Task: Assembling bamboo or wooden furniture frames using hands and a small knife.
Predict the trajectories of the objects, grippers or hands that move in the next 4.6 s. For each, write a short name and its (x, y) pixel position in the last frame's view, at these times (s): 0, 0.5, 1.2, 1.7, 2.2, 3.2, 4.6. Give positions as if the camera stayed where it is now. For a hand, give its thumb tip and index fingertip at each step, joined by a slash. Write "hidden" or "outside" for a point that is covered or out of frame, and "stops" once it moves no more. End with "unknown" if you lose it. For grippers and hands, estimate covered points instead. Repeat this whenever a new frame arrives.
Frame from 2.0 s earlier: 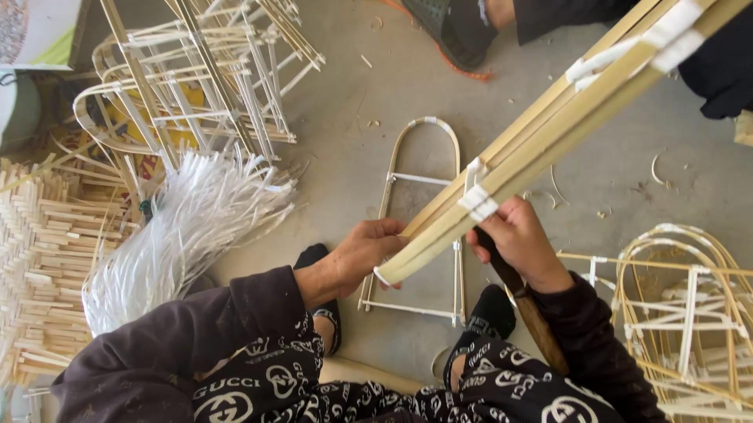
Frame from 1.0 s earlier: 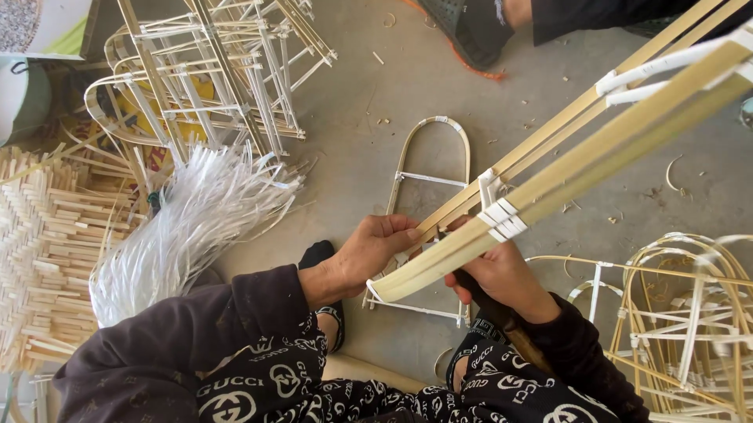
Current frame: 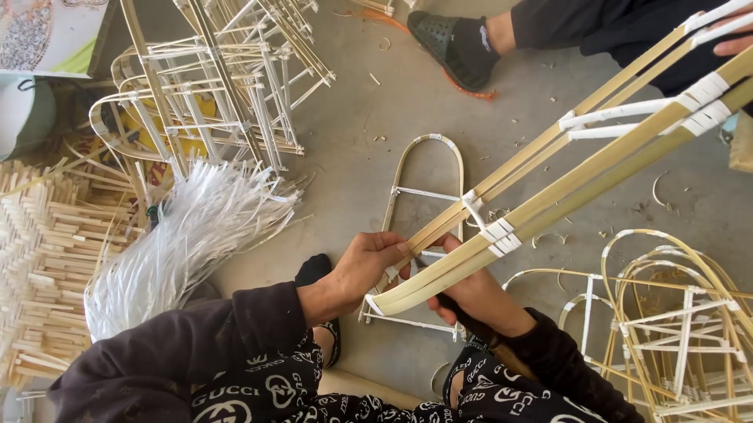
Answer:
arched bamboo frame with white rungs: (588, 159) (601, 197) (592, 178) (551, 149) (520, 136) (445, 140) (469, 177)
knife with wooden handle: (476, 327) (475, 319) (477, 313) (479, 311) (450, 277) (503, 255) (513, 310)
left hand: (405, 245)/(414, 256) (410, 250)/(419, 262) (396, 257)/(409, 266) (415, 240)/(427, 250) (409, 229)/(417, 243) (399, 220)/(406, 237) (414, 220)/(429, 227)
right hand: (428, 269)/(416, 248) (437, 266)/(426, 247) (459, 246)/(441, 266) (446, 259)/(441, 269) (426, 284)/(447, 235) (484, 245)/(498, 214) (497, 231)/(472, 201)

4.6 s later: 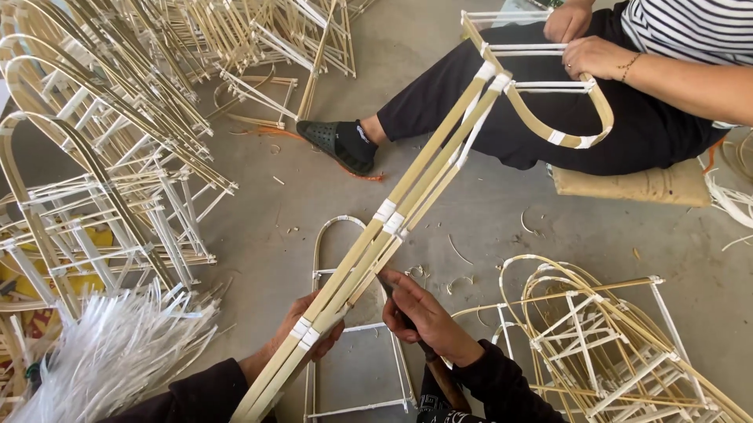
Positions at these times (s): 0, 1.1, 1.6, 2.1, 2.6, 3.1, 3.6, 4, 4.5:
arched bamboo frame with white rungs: (371, 253) (431, 295) (436, 299) (416, 310) (436, 307) (419, 294) (420, 303) (426, 305) (411, 303)
knife with wooden handle: (429, 352) (415, 381) (418, 386) (450, 364) (410, 376) (414, 385) (454, 359) (425, 377) (432, 370)
left hand: (334, 300)/(349, 303) (350, 310)/(361, 323) (348, 313)/(356, 330) (334, 328)/(340, 345) (346, 312)/(353, 332) (341, 327)/(349, 344) (333, 325)/(337, 345) (336, 324)/(342, 344) (331, 332)/(337, 352)
right hand: (398, 288)/(376, 270) (377, 328)/(362, 307) (372, 333)/(362, 312) (417, 299)/(417, 307) (367, 335)/(360, 321) (371, 333)/(361, 332) (420, 296)/(423, 312) (378, 326)/(366, 312) (389, 316)/(375, 304)

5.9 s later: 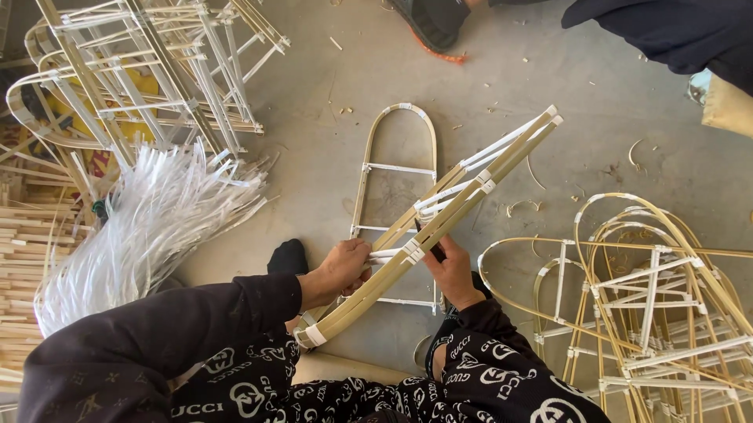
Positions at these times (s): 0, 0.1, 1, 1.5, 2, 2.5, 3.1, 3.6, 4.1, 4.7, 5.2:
arched bamboo frame with white rungs: (429, 229) (433, 227) (419, 194) (369, 219) (394, 206) (466, 188) (435, 115) (422, 166) (467, 181) (489, 180) (511, 134)
knife with wooden handle: (438, 251) (440, 250) (494, 272) (497, 288) (518, 291) (520, 279) (489, 281) (466, 263) (494, 254) (497, 270) (486, 309)
left hand: (368, 247)/(371, 261) (368, 247)/(373, 261) (345, 238)/(369, 257) (386, 214)/(417, 226) (375, 162)/(386, 175) (434, 203)/(430, 150) (378, 105)/(376, 59) (398, 147)/(404, 109) (405, 345)/(426, 305) (365, 237)/(384, 246) (396, 211)/(421, 205)
right hand: (421, 248)/(425, 228) (424, 244)/(429, 226) (494, 212)/(466, 205) (479, 213)/(458, 225) (517, 213)/(471, 213) (529, 195)/(485, 191) (486, 205)/(471, 205) (475, 192)/(460, 207) (498, 178)/(479, 186) (505, 182)/(470, 213) (430, 236)/(411, 229)

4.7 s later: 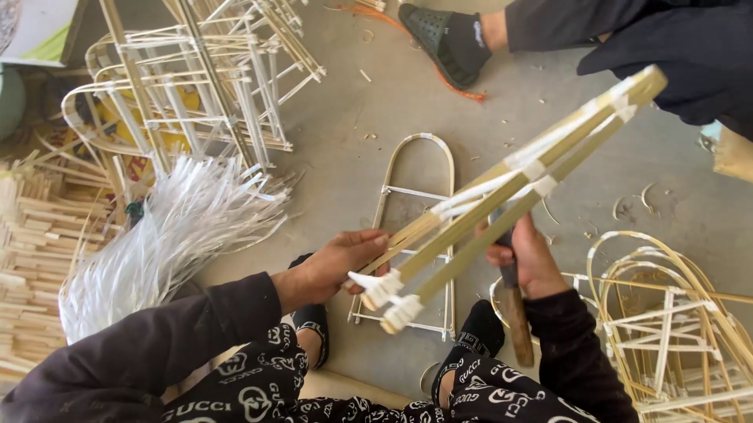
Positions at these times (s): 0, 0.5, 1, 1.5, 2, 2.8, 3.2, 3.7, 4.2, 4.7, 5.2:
arched bamboo frame with white rungs: (506, 194) (529, 150) (473, 98) (530, 120) (545, 124) (593, 176) (590, 185) (597, 215) (582, 193) (568, 222) (564, 241)
knife with wooden handle: (511, 282) (499, 314) (505, 311) (493, 313) (479, 328) (477, 326) (480, 308) (462, 315) (482, 323) (502, 335) (517, 341)
left hand: (385, 241)/(402, 252) (416, 217)/(440, 214) (419, 224)/(443, 210) (419, 225)/(445, 211) (416, 213)/(439, 211) (416, 220)/(444, 223) (413, 226)/(441, 229) (416, 228)/(439, 232) (410, 230)/(435, 234) (406, 237)/(430, 244) (399, 244)/(425, 251)
right hand: (521, 197)/(486, 225) (447, 241)/(430, 235) (457, 240)/(447, 228) (446, 241)/(445, 217) (430, 272)/(415, 256) (433, 269)/(423, 226) (447, 260)/(430, 229) (429, 270)/(417, 232) (456, 256)/(441, 237) (486, 267)/(469, 239) (485, 254)/(469, 242)

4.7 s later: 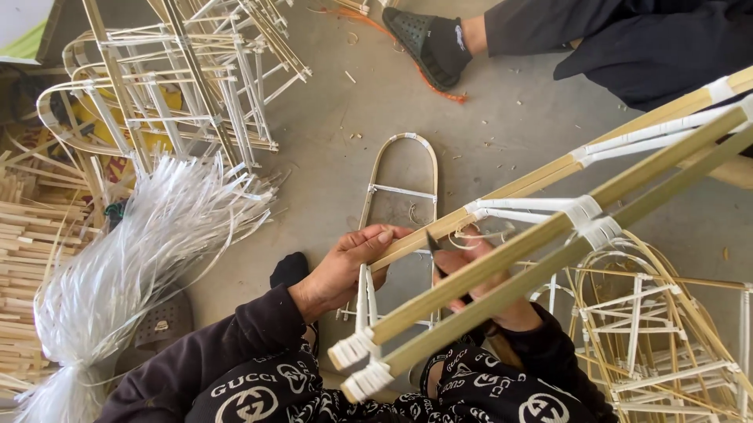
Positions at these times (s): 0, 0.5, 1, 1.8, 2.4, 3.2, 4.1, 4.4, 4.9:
arched bamboo frame with white rungs: (541, 214) (538, 232) (533, 244) (495, 167) (435, 121) (413, 191) (408, 225) (405, 232) (405, 231)
knife with wooden handle: (482, 324) (496, 329) (492, 318) (454, 251) (461, 221) hidden hidden hidden hidden
left hand: (388, 232)/(411, 239) (382, 239)/(406, 245) (372, 244)/(396, 249) (368, 257)/(370, 263) (381, 246)/(410, 249) (339, 237)/(337, 242) (352, 285)/(351, 269) (355, 291)/(356, 268) (359, 287)/(353, 249)
right hand: (466, 259)/(449, 232) (465, 247)/(449, 236) (463, 251)/(449, 255) (441, 252)/(436, 213) (451, 225)/(451, 196) (533, 384)/(536, 360) (444, 206)/(449, 207) (444, 214)/(454, 207) (439, 215)/(450, 206)

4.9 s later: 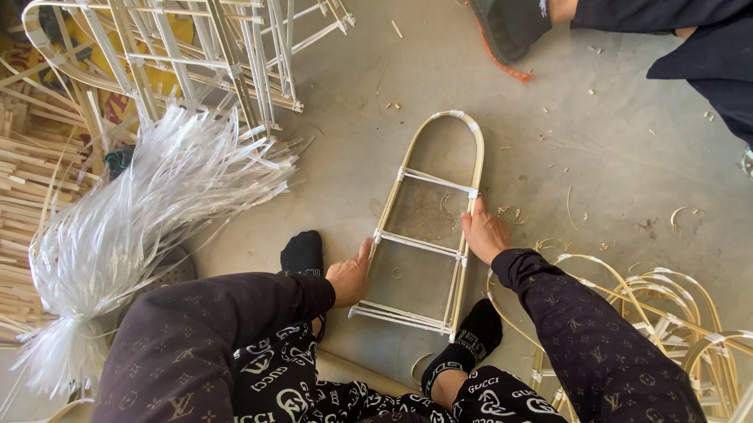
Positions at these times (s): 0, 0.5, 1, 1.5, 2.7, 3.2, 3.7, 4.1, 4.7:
arched bamboo frame with white rungs: hidden hidden hidden hidden (622, 334) (656, 305) (740, 292) (553, 260) (423, 232)
left hand: (365, 281)/(363, 237) (373, 221)/(375, 190) (369, 214)/(372, 178) (370, 217)/(372, 180) (362, 194)/(342, 168) (358, 175)/(343, 157) (413, 187)/(405, 173) (495, 180)/(493, 126) (385, 195)/(393, 159)
right hand: (464, 214)/(477, 205) (456, 213)/(468, 199) (452, 203)/(467, 188) (451, 206)/(466, 190) (564, 311)/(559, 298) (596, 271)/(611, 256) outside outside (478, 168)/(484, 160)

